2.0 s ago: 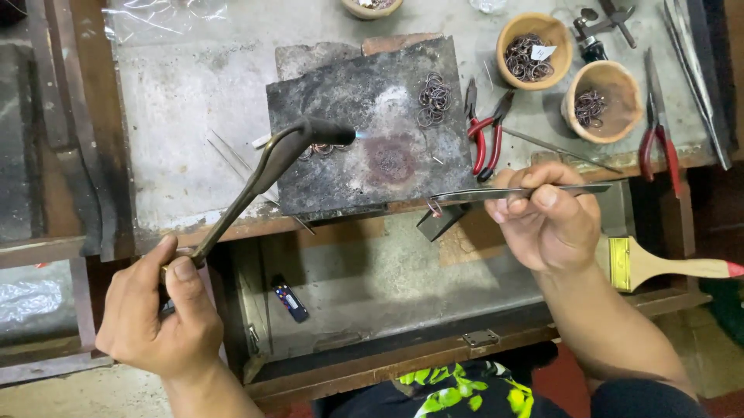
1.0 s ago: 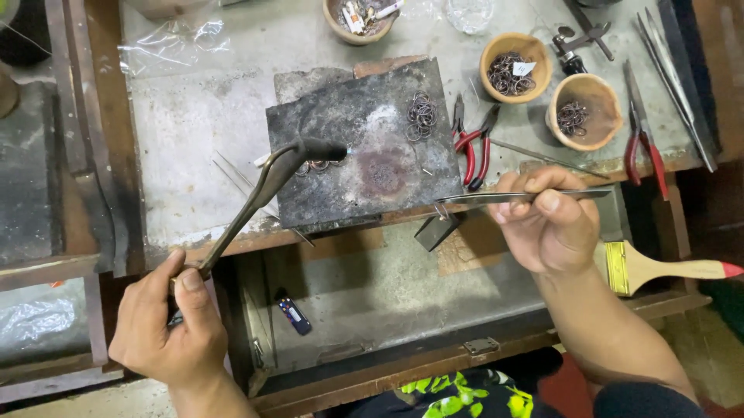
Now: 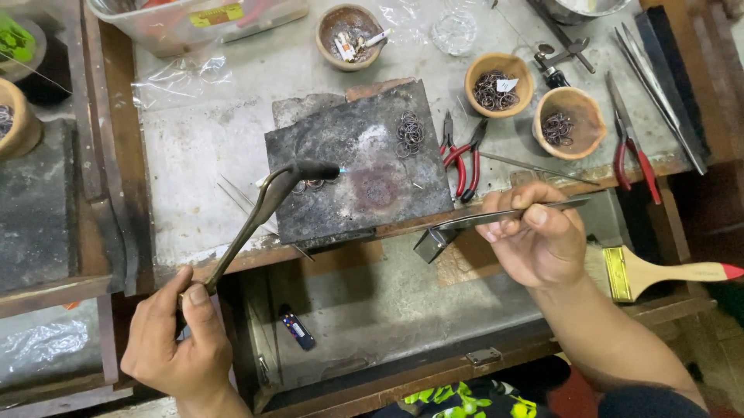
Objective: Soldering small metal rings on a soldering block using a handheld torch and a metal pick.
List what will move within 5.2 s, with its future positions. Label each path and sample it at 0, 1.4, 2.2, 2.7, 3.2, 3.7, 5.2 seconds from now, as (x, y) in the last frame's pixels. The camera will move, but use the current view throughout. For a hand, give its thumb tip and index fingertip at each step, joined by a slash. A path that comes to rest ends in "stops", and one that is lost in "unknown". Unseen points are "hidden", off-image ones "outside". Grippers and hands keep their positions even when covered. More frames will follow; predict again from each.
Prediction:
handheld gas torch: (252, 223) (249, 224) (249, 226) (252, 225) (252, 226) (262, 231) (297, 246)
long metal tweezers: (514, 214) (516, 215) (459, 266) (462, 255) (463, 253) (464, 250) (468, 247)
small metal ring: (437, 236) (441, 236) (387, 201) stops
left hand: (189, 285)/(188, 271) (186, 286)/(183, 271) (184, 290)/(182, 273) (185, 289)/(185, 272) (186, 289)/(184, 274) (196, 290)/(191, 274) (221, 291)/(215, 275)
right hand: (524, 216)/(517, 211) (531, 220)/(524, 213) (450, 268)/(447, 258) (454, 257)/(453, 247) (454, 256)/(452, 244) (453, 251)/(450, 241) (455, 247)/(455, 238)

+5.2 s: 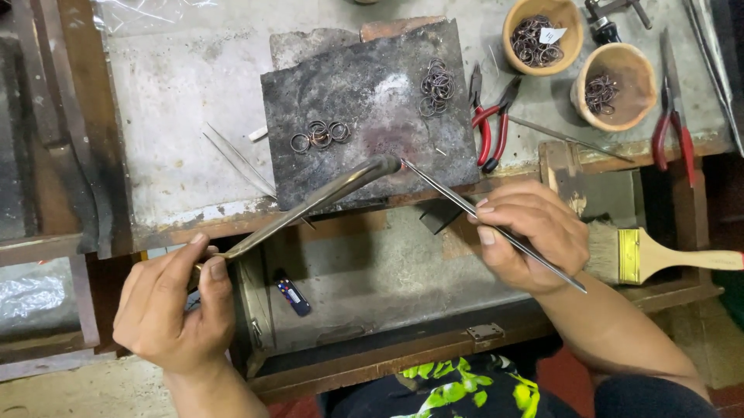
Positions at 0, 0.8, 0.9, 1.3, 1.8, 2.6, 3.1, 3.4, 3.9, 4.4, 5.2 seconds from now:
handheld gas torch: (298, 211) (298, 210) (299, 210) (299, 210) (299, 209) (285, 203) (274, 202) (272, 201) (266, 198) stops
long metal tweezers: (495, 226) (495, 228) (496, 227) (496, 227) (496, 227) (496, 227) (504, 226) (518, 217) (514, 206) (533, 181) (555, 208)
small metal ring: (403, 164) (403, 162) (403, 161) (403, 161) (403, 162) (400, 164) (404, 162) (411, 156) (412, 156) (426, 169) (438, 188)
left hand: (210, 260)/(203, 240) (212, 257)/(205, 239) (212, 256)/(204, 239) (214, 258)/(204, 239) (217, 257)/(207, 238) (201, 260)/(195, 239) (191, 261)/(181, 238) (191, 259)/(182, 239) (183, 261)/(175, 240) stops
right hand: (481, 226)/(480, 214) (482, 226)/(480, 216) (482, 228)/(480, 216) (481, 227)/(480, 215) (482, 228)/(481, 216) (483, 228)/(481, 216) (488, 226)/(486, 212) (503, 211)/(500, 200) (499, 199)/(497, 188) (538, 179)/(524, 171) (562, 217)/(555, 202)

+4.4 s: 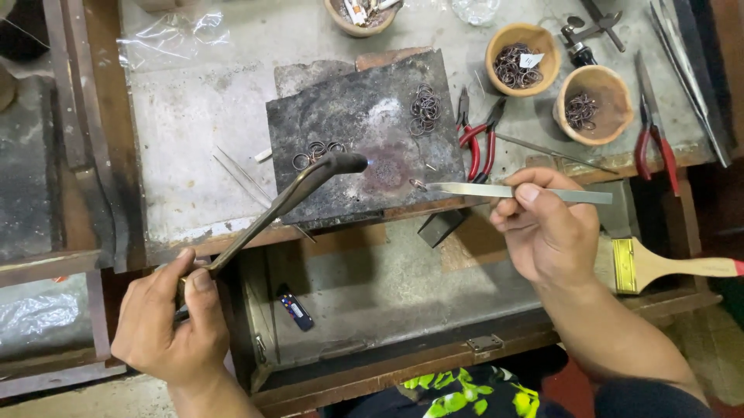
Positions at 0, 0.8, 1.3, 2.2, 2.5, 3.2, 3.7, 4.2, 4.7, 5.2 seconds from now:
handheld gas torch: (270, 215) (266, 215) (265, 215) (265, 216) (273, 215) (272, 214) (270, 215) (268, 215) (265, 213) (235, 199)
long metal tweezers: (518, 193) (536, 216) (546, 218) (531, 205) (509, 206) (505, 192) (498, 177) (494, 173) (521, 188) (519, 196)
small metal ring: (418, 185) (427, 200) (440, 212) (418, 175) (397, 178) (403, 171) (404, 168) (408, 167) (427, 131) hidden
left hand: (193, 271)/(188, 253) (193, 269)/(187, 253) (193, 269)/(185, 254) (192, 270)/(186, 255) (200, 265)/(196, 252) (195, 267)/(191, 253) (194, 269)/(191, 253) (194, 268)/(191, 252) (191, 268)/(188, 252) (168, 268)/(169, 253)
right hand: (523, 191)/(509, 183) (543, 224)/(536, 210) (557, 224)/(545, 210) (526, 207)/(517, 191) (497, 205)/(488, 191) (496, 189)/(489, 181) (496, 174)/(490, 170) (497, 172)/(490, 167) (509, 186)/(505, 172) (510, 196)/(511, 181)

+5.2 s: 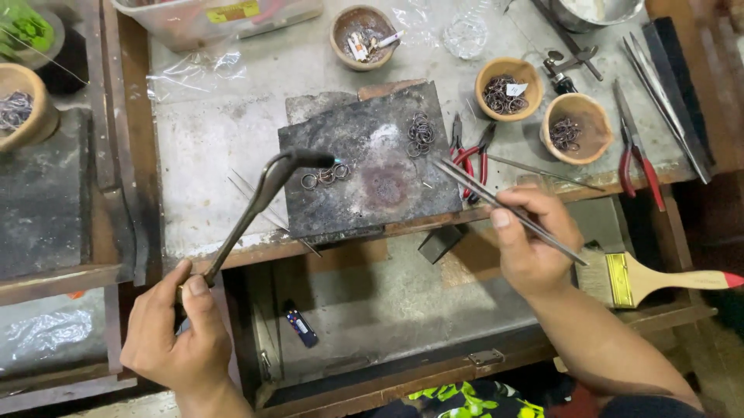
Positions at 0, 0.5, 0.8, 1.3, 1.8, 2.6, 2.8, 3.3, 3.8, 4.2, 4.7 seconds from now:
handheld gas torch: (249, 216) (221, 207) (218, 209) (226, 209) (254, 219) (297, 230) (290, 224) (312, 232) (313, 233) (289, 225) (290, 226)
long metal tweezers: (509, 211) (461, 203) (431, 195) (470, 224) (494, 216) (506, 214) (504, 224) (495, 254) (488, 243) (496, 234) (498, 230)
small metal ring: (341, 171) (341, 171) (341, 171) (376, 172) (393, 203) stops
small metal ring: hidden hidden (336, 175) (380, 171) (381, 182) stops
left hand: (187, 278)/(187, 266) (170, 281)/(164, 269) (166, 283)/(165, 269) (172, 281)/(168, 269) (190, 278)/(189, 265) (231, 273)/(228, 262) (223, 271)/(220, 261) (243, 273)/(239, 263) (240, 275)/(238, 265) (220, 275)/(217, 261) (224, 276)/(219, 266)
right hand: (501, 211)/(502, 197) (446, 203)/(450, 192) (415, 196)/(418, 181) (457, 232)/(459, 222) (480, 217)/(483, 203) (489, 215)/(491, 203) (485, 223)/(485, 214) (488, 255)/(487, 252) (482, 248)/(481, 237) (493, 238)/(489, 228) (497, 235)/(496, 224)

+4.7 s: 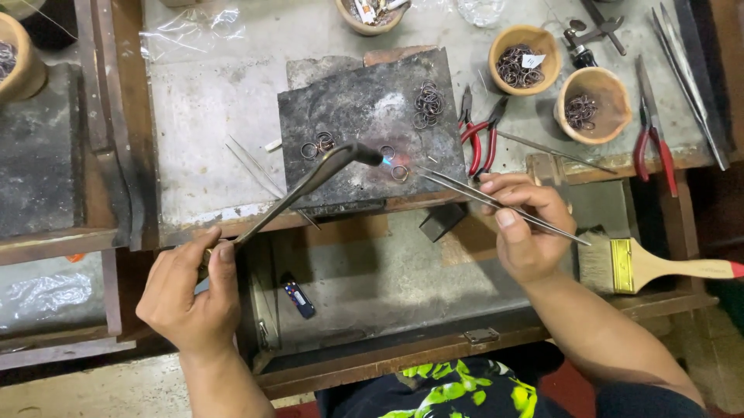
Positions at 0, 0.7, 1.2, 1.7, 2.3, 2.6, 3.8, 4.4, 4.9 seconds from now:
handheld gas torch: (289, 196) (274, 191) (285, 197) (299, 211) (306, 207) (300, 211) (297, 212) stops
long metal tweezers: (506, 208) (459, 162) (504, 201) stops
small metal ring: (386, 152) (365, 140) stops
left hand: (222, 243)/(216, 234) (205, 243)/(200, 235) (216, 243)/(211, 234) (222, 252)/(218, 239) (234, 249)/(226, 233) (224, 251)/(219, 236) (221, 252)/(217, 239) (212, 253)/(209, 239) (218, 252)/(214, 241)
right hand: (504, 212)/(504, 202) (448, 165)/(451, 151) (503, 205)/(509, 199) (502, 206)/(506, 202) stops

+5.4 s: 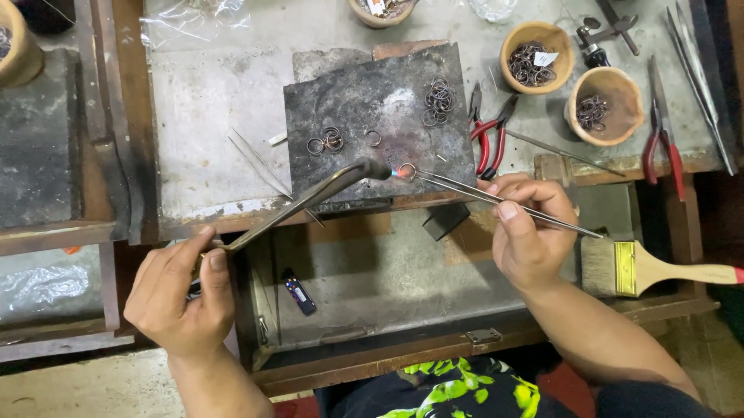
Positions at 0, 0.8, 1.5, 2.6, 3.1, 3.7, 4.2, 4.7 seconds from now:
handheld gas torch: (292, 208) (298, 210) (289, 208) (289, 203) (286, 196) (263, 200) (285, 205) (289, 201)
left hand: (213, 251)/(211, 233) (219, 250)/(214, 235) (210, 251)/(206, 235) (213, 246)/(211, 233) (215, 242)/(211, 227) (186, 253)/(182, 235) (205, 249)/(206, 234) (212, 245)/(210, 232)

